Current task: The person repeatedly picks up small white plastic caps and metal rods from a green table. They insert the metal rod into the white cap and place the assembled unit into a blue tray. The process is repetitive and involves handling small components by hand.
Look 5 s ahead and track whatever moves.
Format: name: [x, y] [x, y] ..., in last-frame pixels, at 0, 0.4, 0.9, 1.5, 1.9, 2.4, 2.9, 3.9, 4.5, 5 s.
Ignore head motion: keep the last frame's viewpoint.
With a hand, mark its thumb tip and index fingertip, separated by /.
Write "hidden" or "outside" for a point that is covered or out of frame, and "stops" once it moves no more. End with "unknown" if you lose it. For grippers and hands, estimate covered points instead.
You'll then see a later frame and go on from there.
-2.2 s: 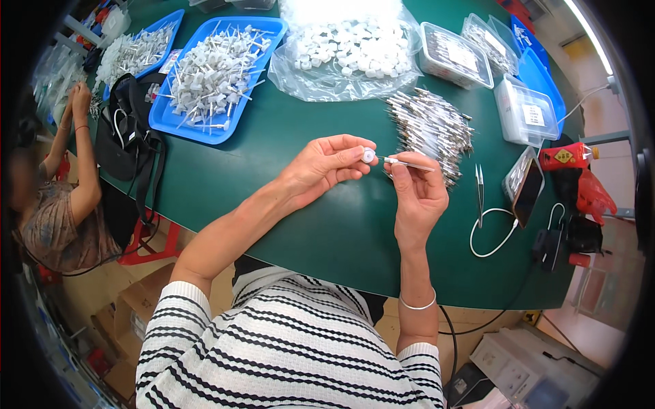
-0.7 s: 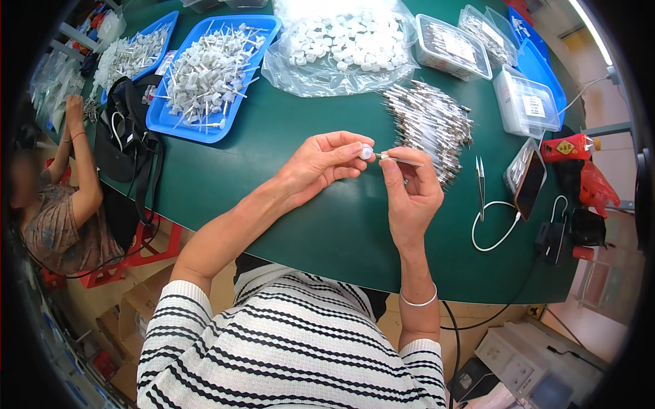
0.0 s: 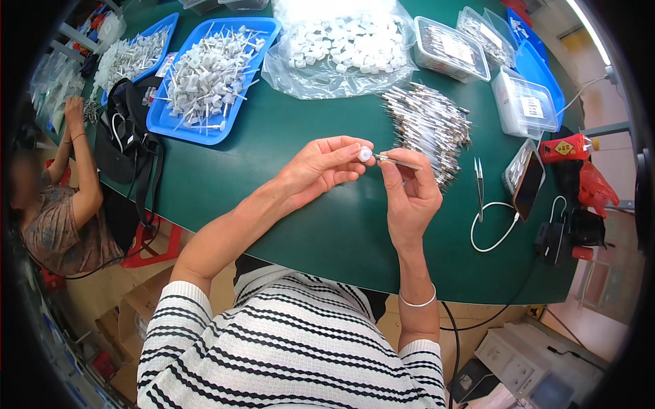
thin metal rod: [397, 162] [397, 162] [396, 163] [393, 165] [393, 165] [392, 165] [392, 167] [378, 164] stops
right hand: [386, 164]/[391, 156] [385, 164]/[390, 156] [384, 166]/[389, 157] [383, 168]/[387, 160] [383, 168]/[387, 162] [382, 167]/[386, 161] [382, 168]/[386, 162] [375, 170]/[377, 165] [376, 168]/[370, 172] [373, 169]/[368, 166]

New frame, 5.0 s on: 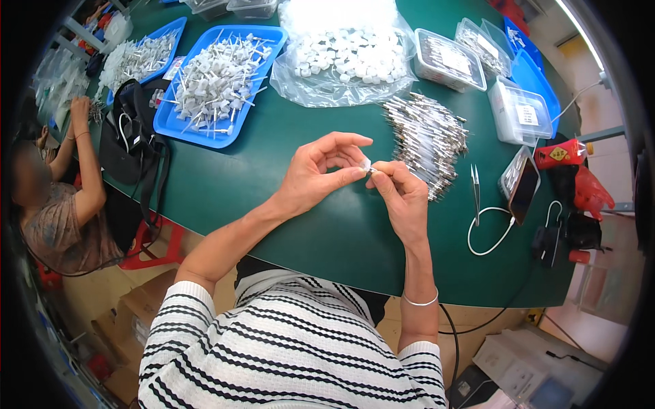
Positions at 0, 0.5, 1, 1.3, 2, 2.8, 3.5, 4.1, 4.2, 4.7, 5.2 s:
white plastic cap: [365, 165] [367, 177] [370, 166] [368, 170] [365, 169] [366, 169] [367, 172] [287, 113] [224, 69] hidden hidden
thin metal rod: [376, 172] [377, 180] [385, 175] [380, 177] [377, 177] [379, 179] [381, 181] [268, 109] hidden hidden hidden
left hand: [361, 172]/[367, 152] [362, 184]/[370, 174] [369, 184]/[368, 157] [360, 166]/[362, 160] [359, 162]/[358, 161] [354, 163]/[352, 157] [347, 151]/[349, 157] [275, 101]/[278, 106] [220, 64]/[219, 63] [318, 91]/[321, 88] [342, 78]/[344, 73]
right hand: [374, 174]/[370, 171] [375, 181]/[364, 179] [373, 175]/[378, 167] [367, 179]/[375, 172] [365, 179]/[371, 171] [366, 178]/[374, 174] [365, 180]/[373, 178] [407, 190]/[411, 181] [424, 197]/[427, 192] [396, 184]/[400, 179] [433, 158]/[434, 146]

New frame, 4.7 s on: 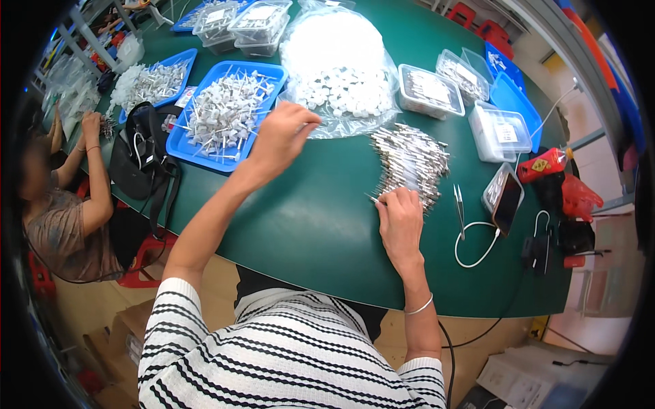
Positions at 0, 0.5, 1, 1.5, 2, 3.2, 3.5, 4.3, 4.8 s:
white plastic cap: hidden hidden hidden [355, 175] [350, 180] [354, 186] [354, 186] [353, 188] [352, 191]
thin metal rod: hidden hidden hidden [381, 174] [382, 180] [379, 184] [378, 184] stops
left hand: [312, 123]/[314, 120] [333, 112]/[335, 107] [352, 148]/[356, 143] [347, 174]/[358, 167] [344, 178]/[352, 174] [346, 180]/[355, 179] stops
right hand: [382, 204]/[385, 199] [414, 178]/[415, 167] [402, 160]/[397, 152] [387, 175]/[382, 165] [375, 181]/[375, 175] [368, 184]/[372, 182] [367, 185]/[371, 182] [364, 186]/[368, 182] [361, 187]/[366, 184]

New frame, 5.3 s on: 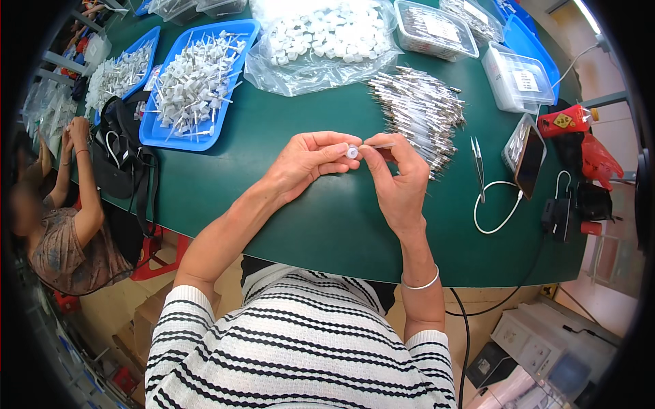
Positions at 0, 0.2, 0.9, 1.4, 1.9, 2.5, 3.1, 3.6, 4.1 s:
right hand: [363, 149]/[370, 145] [364, 149]/[371, 145] [365, 148]/[369, 144] [367, 147]/[369, 143] [371, 145]/[373, 141] [384, 141]/[380, 138] [381, 143]/[376, 137] stops

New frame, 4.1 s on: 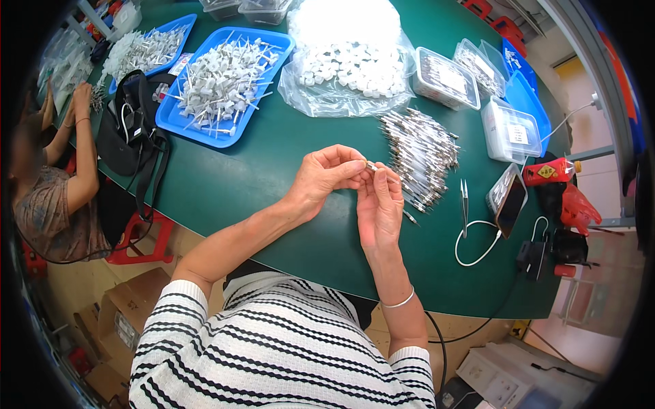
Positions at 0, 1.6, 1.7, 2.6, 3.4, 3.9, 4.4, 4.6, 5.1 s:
left hand: [359, 163]/[361, 161] [347, 155]/[354, 152] [346, 155]/[354, 151] [350, 166]/[359, 161] stops

